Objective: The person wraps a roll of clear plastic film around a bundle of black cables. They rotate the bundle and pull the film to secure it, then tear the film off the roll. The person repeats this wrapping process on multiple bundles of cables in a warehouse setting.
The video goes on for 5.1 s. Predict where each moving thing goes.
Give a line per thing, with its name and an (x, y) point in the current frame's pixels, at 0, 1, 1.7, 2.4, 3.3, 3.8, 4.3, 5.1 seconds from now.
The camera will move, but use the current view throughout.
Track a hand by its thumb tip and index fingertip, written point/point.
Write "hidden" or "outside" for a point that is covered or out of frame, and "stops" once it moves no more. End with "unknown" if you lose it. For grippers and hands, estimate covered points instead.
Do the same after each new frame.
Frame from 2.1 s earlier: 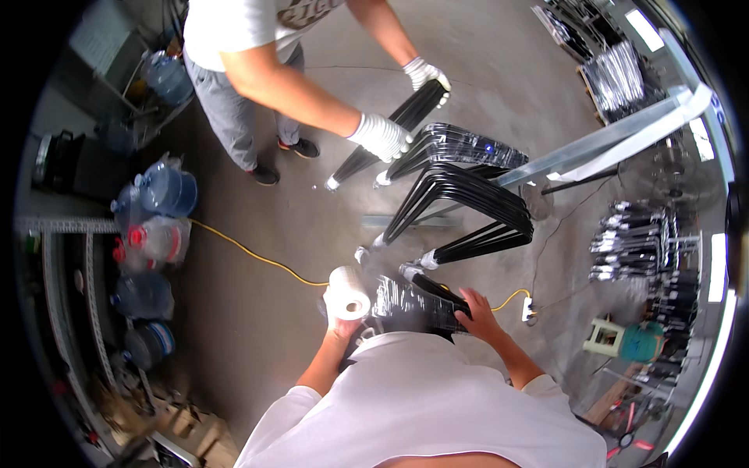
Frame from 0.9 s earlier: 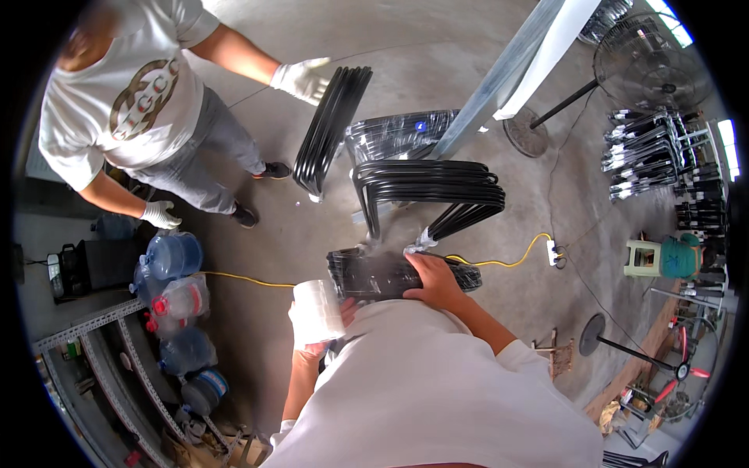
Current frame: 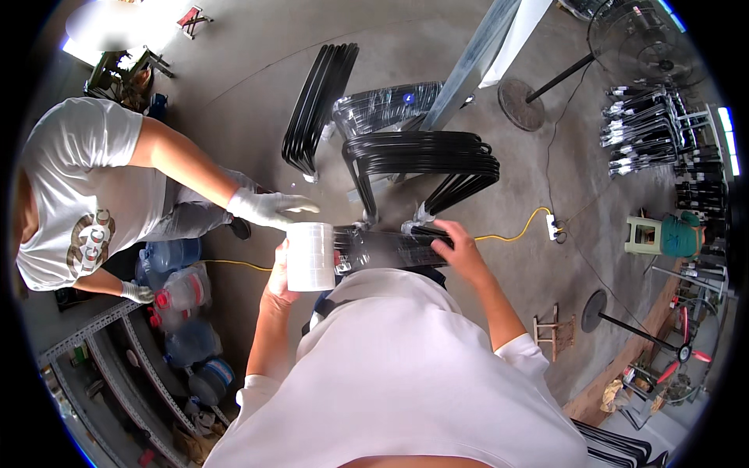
roll of clear plastic film: (310, 256) (265, 361) (265, 373) (263, 305) (446, 140) (439, 138) stops
film-wrapped bundle of black tubes: (389, 249) (215, 263) (371, 66) stops
bundle of bent black tubes: (318, 103) (318, 103) (297, 118) (292, 252) (358, 300) (382, 266) (355, 272) (334, 281)
left hand: (283, 238)/(325, 235) (239, 360)/(264, 333) (246, 375)/(262, 351) (251, 289)/(281, 277) (443, 163)/(446, 120) (434, 158)/(433, 122) outside (302, 255)/(340, 243)
right hand: (433, 245)/(436, 224) (214, 246)/(225, 251) (288, 137)/(289, 139) (319, 293)/(318, 283) (368, 319)/(367, 290) (397, 289)/(403, 265) (371, 281)/(368, 270) (353, 274)/(354, 275)

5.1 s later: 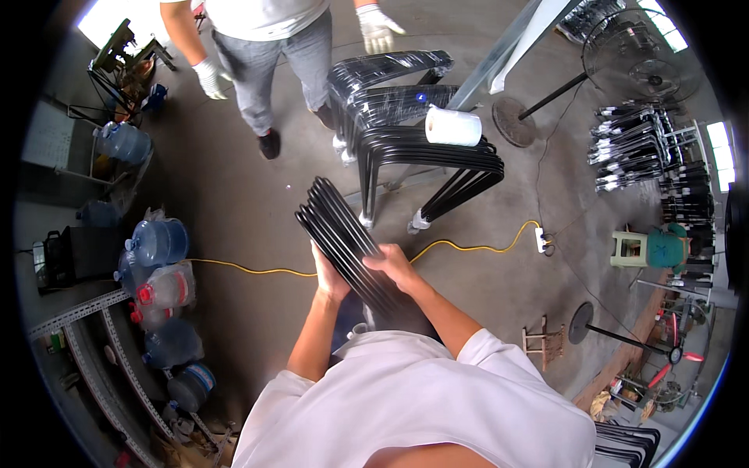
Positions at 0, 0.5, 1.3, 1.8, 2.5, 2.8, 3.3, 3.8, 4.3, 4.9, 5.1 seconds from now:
roll of clear plastic film: (453, 128) (453, 128) (422, 173) (379, 209) (382, 214) (389, 208) (391, 211) (418, 215) (375, 241) (264, 182) (244, 146)
bundle of bent black tubes: (357, 252) (350, 242) (336, 218) (333, 212) (333, 212) (333, 212) (333, 212) (343, 208) (289, 173) (225, 124) (217, 90)
left hand: (312, 235)/(352, 226) (340, 216)/(351, 217) (335, 209)/(312, 188) (352, 189)/(357, 186) (344, 187)/(348, 193) (337, 195)/(342, 199) (363, 210)/(368, 216) (321, 215)/(321, 215) (292, 181)/(325, 177) (237, 118)/(263, 125) (239, 95)/(256, 101)
right hand: (364, 258)/(364, 261) (362, 235)/(362, 233) (441, 166)/(426, 145) (401, 180)/(368, 184) (403, 186)/(365, 187) (417, 177)/(375, 182) (406, 202)/(384, 178) (440, 190)/(401, 193) (411, 217)/(363, 209) (306, 170)/(274, 149) (282, 137)/(260, 117)

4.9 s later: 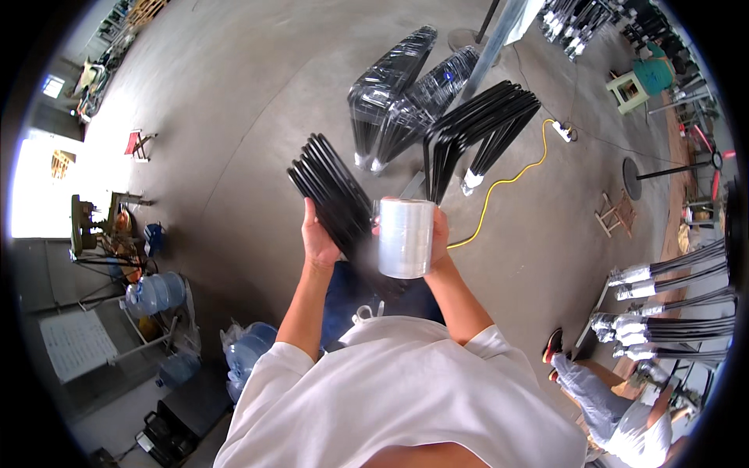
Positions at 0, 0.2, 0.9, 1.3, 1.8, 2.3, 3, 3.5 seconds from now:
roll of clear plastic film: (405, 238) (354, 219) (295, 152) (331, 168) (306, 165) (317, 168) (320, 177) (335, 110)
bundle of bent black tubes: (345, 211) (290, 183) (263, 104) (266, 100) (273, 127) (282, 132) (284, 138) (289, 140)
left hand: (304, 199)/(337, 190) (281, 178)/(307, 172) (280, 114)/(294, 119) (285, 123)/(299, 128) (282, 160)/(295, 166) (293, 151)/(305, 154) (292, 159)/(305, 161) (281, 102)/(280, 104)
right hand: (438, 203)/(386, 203) (392, 187)/(342, 183) (331, 138)/(301, 129) (360, 161)/(335, 143) (326, 149)/(311, 148) (334, 157)/(320, 155) (344, 167)/(322, 163) (357, 104)/(340, 96)

